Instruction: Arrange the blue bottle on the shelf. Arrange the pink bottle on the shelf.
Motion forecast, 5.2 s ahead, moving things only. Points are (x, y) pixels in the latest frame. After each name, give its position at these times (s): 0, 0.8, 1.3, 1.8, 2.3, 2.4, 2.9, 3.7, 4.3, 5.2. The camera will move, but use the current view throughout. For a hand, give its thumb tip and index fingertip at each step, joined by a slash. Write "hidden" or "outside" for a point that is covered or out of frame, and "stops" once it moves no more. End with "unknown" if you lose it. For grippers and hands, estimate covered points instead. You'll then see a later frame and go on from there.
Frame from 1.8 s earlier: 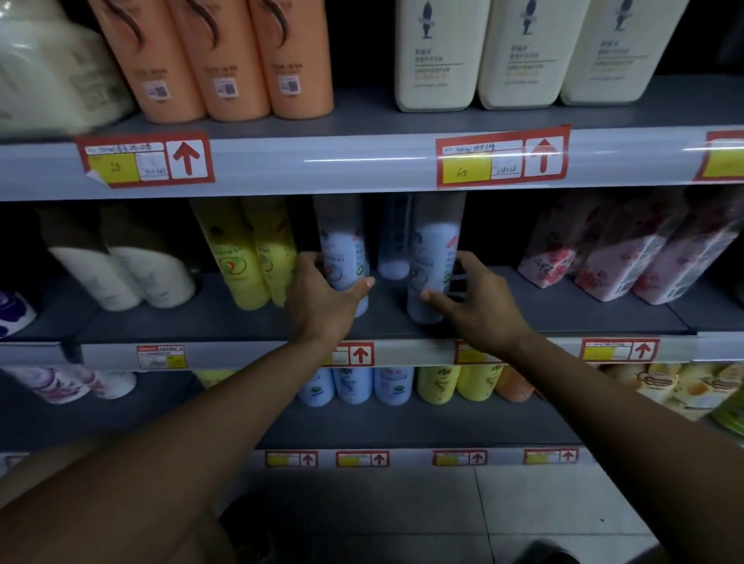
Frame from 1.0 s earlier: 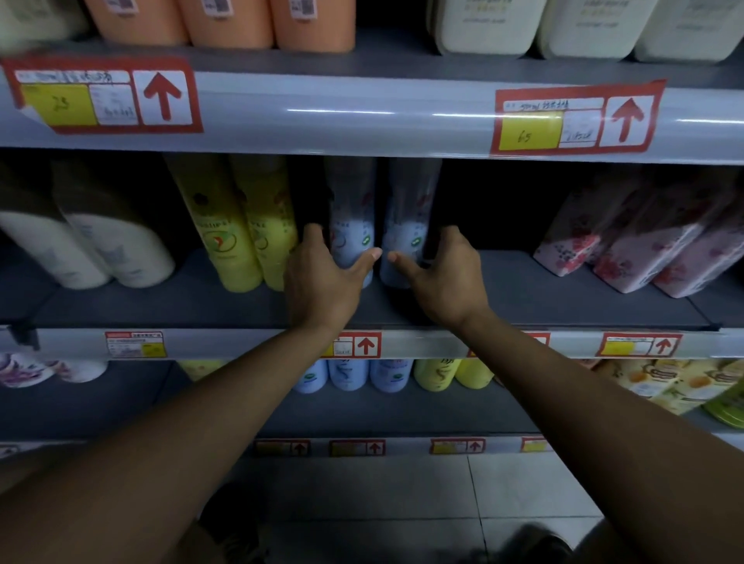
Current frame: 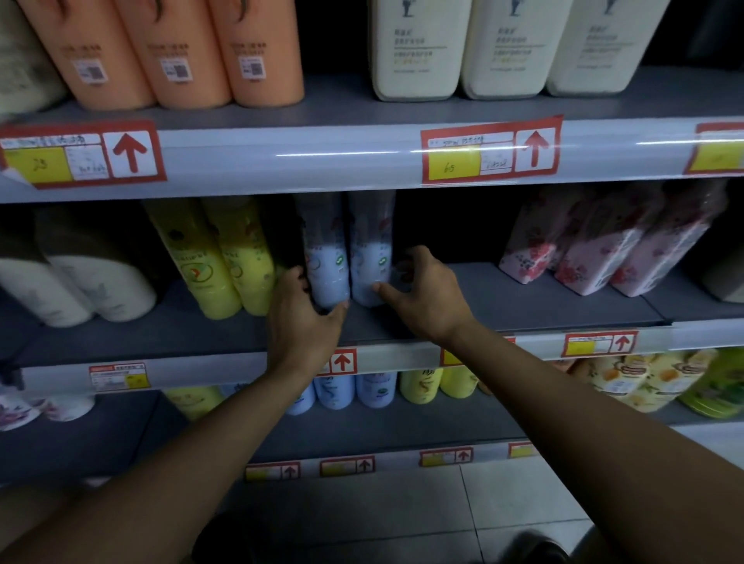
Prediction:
pink floral bottle: (536, 236) (536, 236) (536, 236) (536, 229) (532, 228) (526, 230) (503, 245) (447, 254) (448, 257) (452, 235)
pink floral bottle: (607, 238) (607, 238) (607, 238) (606, 231) (603, 231) (602, 232) (574, 252) (528, 266) (524, 265) (517, 245)
left hand: (350, 299)/(316, 272) (461, 326)/(450, 296) (521, 289)/(504, 252) (545, 265)/(512, 269) (552, 253)/(523, 271) (553, 258)/(519, 267) (531, 280)/(495, 265) (480, 288)/(433, 263) (464, 293)/(426, 256) (478, 271)/(430, 258)
right hand: (375, 283)/(403, 256) (506, 280)/(533, 250) (577, 277)/(607, 261) (611, 250)/(646, 245) (597, 244)/(640, 242) (597, 243)/(637, 244) (568, 267)/(599, 255) (524, 288)/(546, 263) (509, 294)/(536, 255) (495, 275)/(539, 250)

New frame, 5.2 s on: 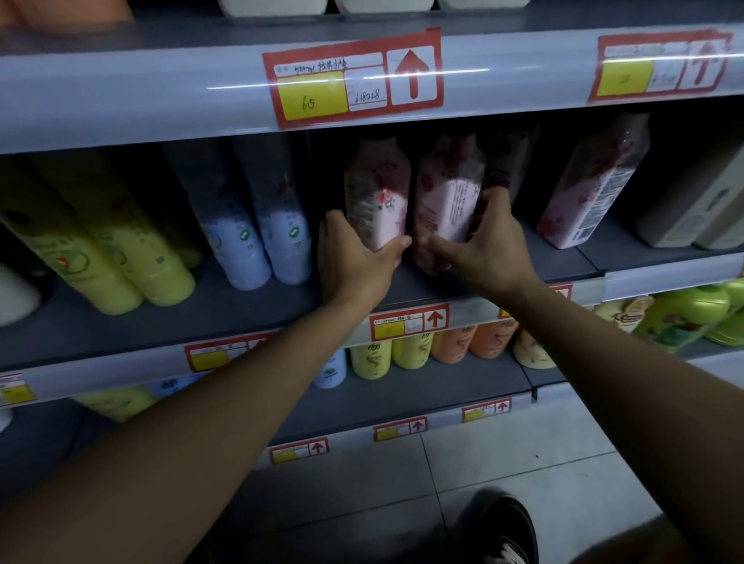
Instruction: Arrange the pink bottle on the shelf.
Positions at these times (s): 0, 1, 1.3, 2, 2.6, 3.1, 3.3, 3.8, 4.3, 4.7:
pink floral bottle: (378, 198) (375, 197) (375, 195) (369, 189) (369, 188) (369, 179) (364, 176) (362, 174) (365, 184) (365, 184)
pink floral bottle: (446, 203) (442, 197) (445, 194) (440, 194) (437, 188) (423, 180) (409, 176) (407, 173) (407, 180) (407, 180)
left hand: (405, 235)/(354, 225) (373, 229)/(361, 226) (380, 230)/(356, 228) (392, 225)/(360, 230) (391, 225)/(357, 224) (394, 210)/(375, 238) (386, 209)/(366, 231) (373, 213)/(361, 227) (378, 225)/(353, 231) (412, 254)/(389, 228)
right hand: (423, 239)/(468, 207) (418, 239)/(461, 211) (414, 240)/(450, 210) (416, 240)/(449, 213) (414, 236)/(451, 209) (418, 219)/(427, 214) (407, 215)/(415, 206) (419, 214)/(425, 211) (425, 221)/(438, 219) (481, 231)/(479, 220)

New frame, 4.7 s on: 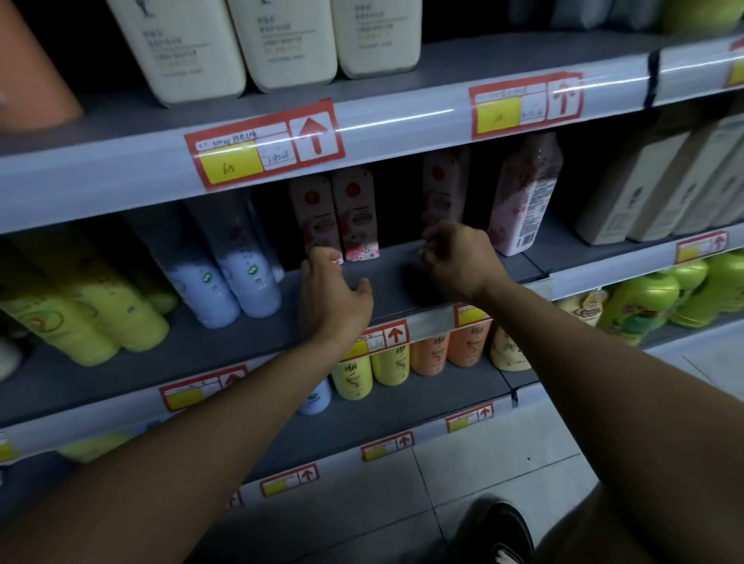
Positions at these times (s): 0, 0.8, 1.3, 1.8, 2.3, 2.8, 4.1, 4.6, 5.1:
pink floral bottle: (443, 188) (443, 188) (444, 185) (446, 197) (414, 226) (355, 243) (318, 232) stops
pink floral bottle: (525, 194) (524, 192) (522, 182) (518, 193) (476, 212) (404, 227) (365, 219) stops
left hand: (365, 277)/(341, 257) (464, 235)/(428, 238) (454, 210)/(436, 222) (459, 220)/(439, 235) (430, 258)/(396, 237) (369, 275)/(335, 246) (310, 267)/(303, 254) (333, 295)/(298, 254) (417, 302)/(404, 271)
right hand: (426, 250)/(425, 239) (514, 230)/(552, 218) (504, 209)/(534, 195) (497, 220)/(529, 208) (451, 245)/(487, 223) (384, 260)/(413, 237) (351, 255)/(382, 241) (382, 265)/(400, 236) (444, 262)/(465, 233)

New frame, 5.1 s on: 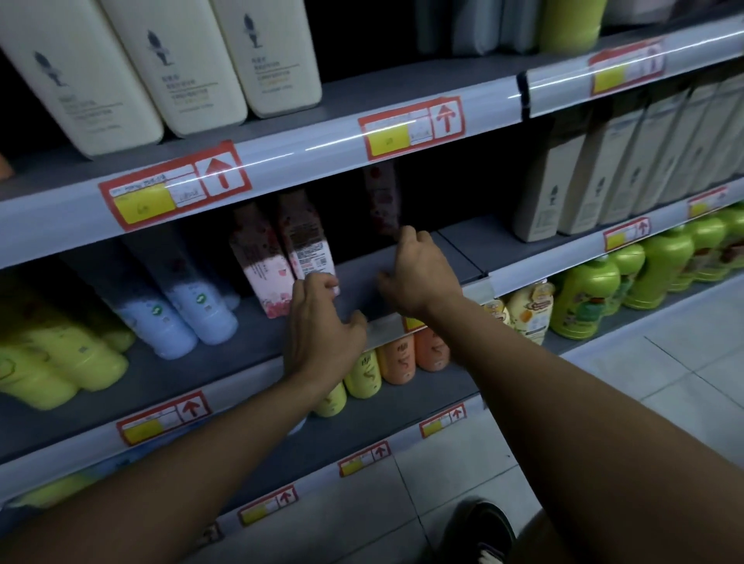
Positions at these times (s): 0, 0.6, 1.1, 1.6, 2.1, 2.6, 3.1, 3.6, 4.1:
pink floral bottle: (384, 199) (384, 199) (383, 200) (382, 201) (375, 219) (359, 232) (350, 233) (352, 244) (352, 244)
left hand: (357, 312)/(340, 285) (410, 241)/(384, 246) unknown
right hand: (381, 272)/(399, 243) (422, 250)/(437, 231) (416, 217)/(428, 217) (380, 210)/(389, 204) (366, 231)/(398, 241) (335, 239)/(377, 224) (327, 243)/(363, 226) (328, 280)/(356, 254) (234, 371)/(253, 330)

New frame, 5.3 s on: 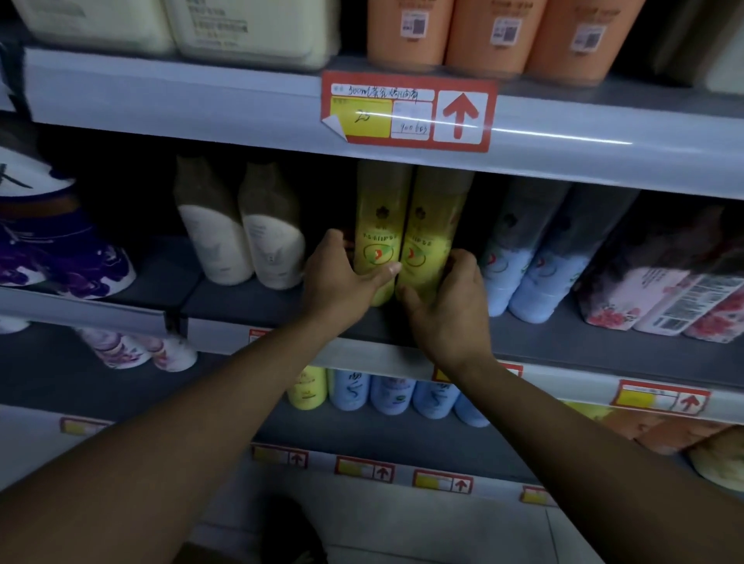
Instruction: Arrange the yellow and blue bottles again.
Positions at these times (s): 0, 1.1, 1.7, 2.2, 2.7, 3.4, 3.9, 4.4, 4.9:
left hand: (403, 266)/(361, 246) (395, 265)/(359, 246) (387, 293)/(356, 268) (479, 333)/(465, 308) (506, 309)/(466, 262) (530, 287)/(487, 271) (519, 288)/(491, 272) (521, 287)/(493, 267) (520, 288)/(495, 266)
right hand: (401, 284)/(440, 260) (406, 277)/(434, 264) (432, 286)/(467, 261) (530, 303)/(558, 283) (558, 310)/(588, 272) (544, 294)/(572, 282) (549, 295)/(573, 282) (538, 290)/(579, 282) (539, 287)/(577, 283)

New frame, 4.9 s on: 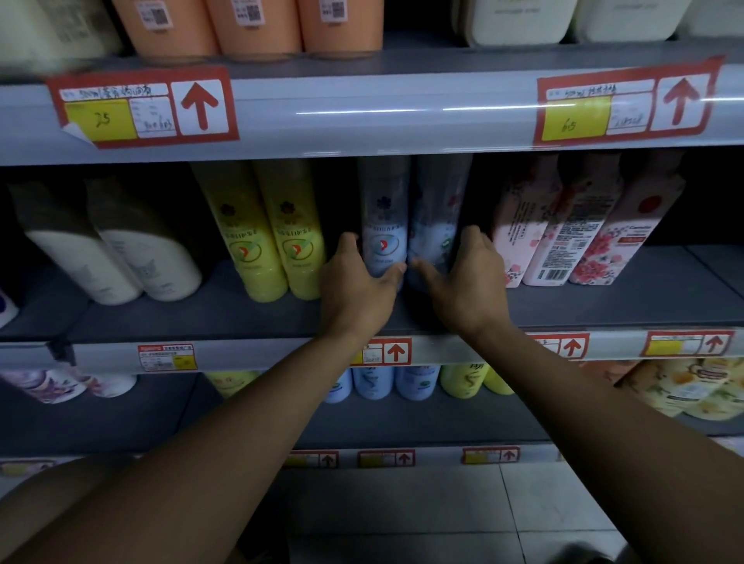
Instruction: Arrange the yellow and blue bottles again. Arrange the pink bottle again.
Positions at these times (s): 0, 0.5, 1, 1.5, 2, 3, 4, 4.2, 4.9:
left hand: (402, 262)/(373, 245) (401, 263)/(373, 246) (397, 263)/(372, 248) (399, 262)/(372, 246) (405, 285)/(364, 250) (532, 276)/(499, 235) (528, 249)/(488, 239) (515, 250)/(490, 248) (544, 250)/(494, 243)
right hand: (417, 259)/(451, 250) (420, 263)/(450, 247) (416, 263)/(448, 247) (417, 263)/(444, 245) (437, 273)/(472, 236) (604, 252)/(622, 242) (610, 199)/(627, 225) (604, 182)/(611, 197) (607, 176)/(602, 188)

